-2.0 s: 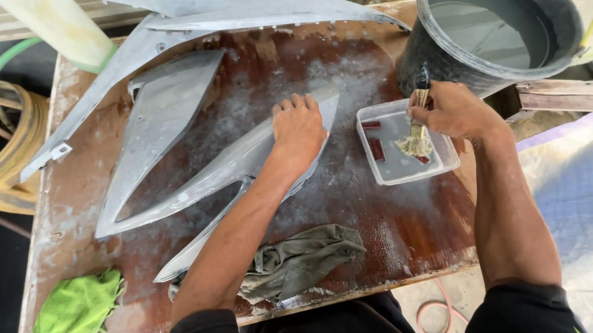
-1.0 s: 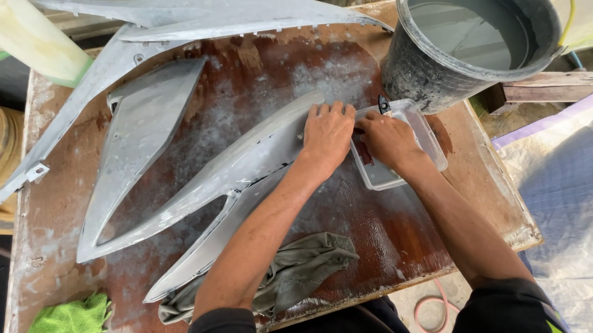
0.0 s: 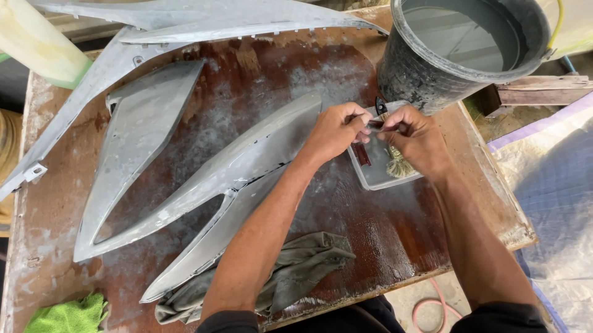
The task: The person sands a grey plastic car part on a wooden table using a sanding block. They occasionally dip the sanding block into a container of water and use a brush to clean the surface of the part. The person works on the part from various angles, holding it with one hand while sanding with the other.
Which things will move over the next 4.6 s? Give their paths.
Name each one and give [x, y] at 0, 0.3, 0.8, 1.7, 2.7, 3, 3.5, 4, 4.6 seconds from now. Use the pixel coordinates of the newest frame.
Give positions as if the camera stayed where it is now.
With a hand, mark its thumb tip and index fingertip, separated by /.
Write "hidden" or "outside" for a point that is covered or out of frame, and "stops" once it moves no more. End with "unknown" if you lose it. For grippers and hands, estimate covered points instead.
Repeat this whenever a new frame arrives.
dark red sanding block: [375, 124] [363, 117] [367, 111] [370, 108] [364, 135] [358, 137] [294, 147] [274, 148] [301, 130]
left hand: [363, 120]/[369, 120] [358, 101]/[359, 103] [362, 113]/[368, 101] [358, 118]/[361, 91] [335, 119]/[329, 104] [250, 131]/[245, 122] [228, 137]/[230, 149] [230, 140]/[225, 143] [248, 158]/[222, 139]
right hand: [380, 134]/[384, 128] [367, 146]/[356, 127] [379, 134]/[361, 114] [366, 127]/[358, 108] [363, 140]/[368, 139] [359, 147]/[361, 141] [288, 173]/[293, 138] [264, 183]/[271, 142] [289, 151]/[307, 120]

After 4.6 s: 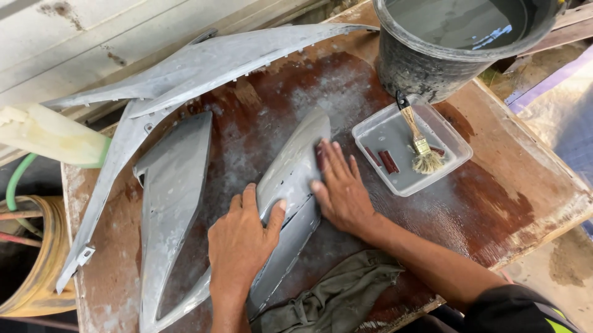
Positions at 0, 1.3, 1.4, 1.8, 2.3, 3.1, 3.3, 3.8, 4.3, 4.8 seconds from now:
dark red sanding block: [321, 157] [327, 160] [329, 158] [331, 158] [322, 166] [307, 180] [295, 198] [309, 174] [307, 179] [296, 193]
right hand: [315, 181]/[324, 144] [318, 183]/[330, 148] [318, 182]/[332, 147] [320, 183]/[334, 151] [309, 194]/[324, 154] [296, 214]/[309, 170] [285, 238]/[294, 189] [299, 206]/[309, 165] [301, 208]/[309, 165] [291, 230]/[292, 184]

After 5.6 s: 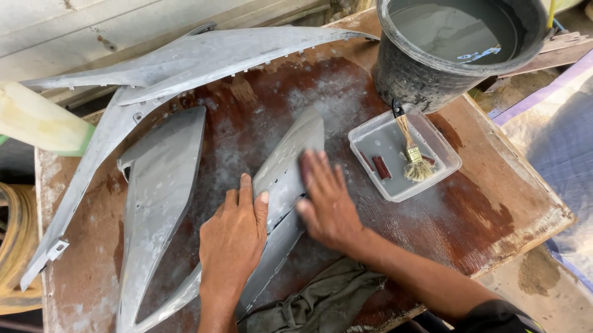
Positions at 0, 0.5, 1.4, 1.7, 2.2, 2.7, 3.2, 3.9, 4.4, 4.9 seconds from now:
dark red sanding block: [305, 169] [307, 159] [313, 142] [314, 138] [311, 144] [313, 136] [312, 125] [301, 127] [311, 138] [326, 131]
right hand: [301, 200]/[307, 155] [303, 188]/[308, 148] [309, 163]/[313, 133] [311, 155]/[317, 125] [309, 166]/[310, 136] [312, 154]/[315, 127] [316, 135]/[310, 122] [313, 125]/[298, 127] [316, 152]/[309, 130] [324, 148]/[326, 124]

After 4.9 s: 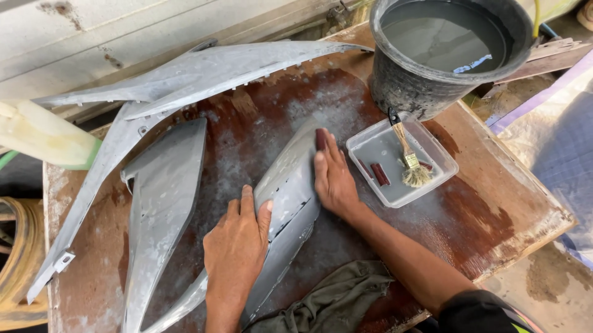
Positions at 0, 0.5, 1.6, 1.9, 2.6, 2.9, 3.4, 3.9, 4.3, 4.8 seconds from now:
dark red sanding block: [321, 140] [320, 158] [300, 196] [292, 193] [283, 201] [269, 220] [273, 210] [273, 204] [284, 189] [297, 173]
V-shaped grey plastic fairing panel: [279, 197] [279, 197] [274, 200] [268, 205] [260, 215] [256, 216] [257, 216] [257, 216] [259, 216] [262, 214]
left hand: [267, 203]/[241, 190] [267, 203]/[242, 190] [255, 200]/[240, 187] [244, 200]/[245, 188] [223, 202]/[237, 182] [225, 206]/[236, 187] [219, 204]/[236, 184] [223, 204]/[237, 183] [223, 205]/[238, 183] [233, 203]/[247, 190]
right hand: [319, 156]/[320, 133] [314, 180]/[321, 151] [296, 225]/[301, 182] [289, 222]/[291, 180] [280, 233]/[280, 188] [271, 257]/[267, 205] [274, 245]/[267, 199] [276, 235]/[267, 193] [288, 216]/[277, 179] [295, 198]/[296, 162]

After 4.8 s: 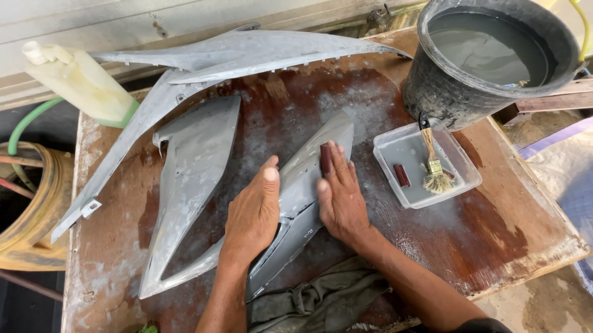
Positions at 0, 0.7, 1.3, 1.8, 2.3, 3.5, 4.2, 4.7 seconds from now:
dark red sanding block: [326, 158] [315, 182] [351, 157] [350, 154] [340, 161] [350, 134] [346, 135] [346, 144]
V-shaped grey plastic fairing panel: [289, 190] [299, 183] [306, 184] [305, 183] [305, 181] [306, 176] stops
left hand: [268, 172]/[275, 166] [301, 197]/[277, 167] [305, 197]/[280, 167] [305, 195]/[279, 167] [306, 194]/[278, 165] [304, 191]/[276, 164] [302, 192]/[275, 164] [299, 189]/[275, 163]
right hand: [321, 181]/[326, 148] [314, 206]/[321, 164] [339, 177]/[353, 150] [341, 172]/[353, 145] [334, 182]/[343, 149] [343, 152]/[350, 129] [342, 154]/[343, 130] [336, 166]/[345, 144]

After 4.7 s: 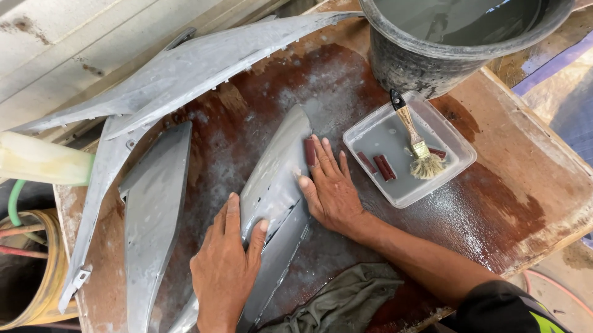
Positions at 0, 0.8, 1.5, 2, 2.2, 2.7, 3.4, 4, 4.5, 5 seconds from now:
dark red sanding block: [310, 152] [295, 180] [278, 206] [277, 209] [279, 203] [271, 214] [295, 165] [302, 155] [298, 177] [302, 175]
V-shaped grey plastic fairing panel: [265, 202] [263, 207] [255, 219] [249, 223] [247, 224] [245, 228] [255, 212] [258, 206] stops
left hand: [262, 223]/[232, 200] [253, 222]/[230, 202] [235, 230]/[229, 199] [220, 233]/[224, 200] [217, 230]/[218, 193] [214, 232]/[218, 194] [262, 223]/[229, 200] [262, 219]/[228, 199] stops
right hand: [304, 180]/[311, 149] [295, 209]/[296, 168] [278, 242]/[274, 197] [281, 243]/[273, 195] [279, 237]/[272, 190] [274, 251]/[262, 201] [294, 192]/[295, 149] [299, 181]/[304, 143] [294, 206]/[298, 162] [296, 204]/[302, 167]

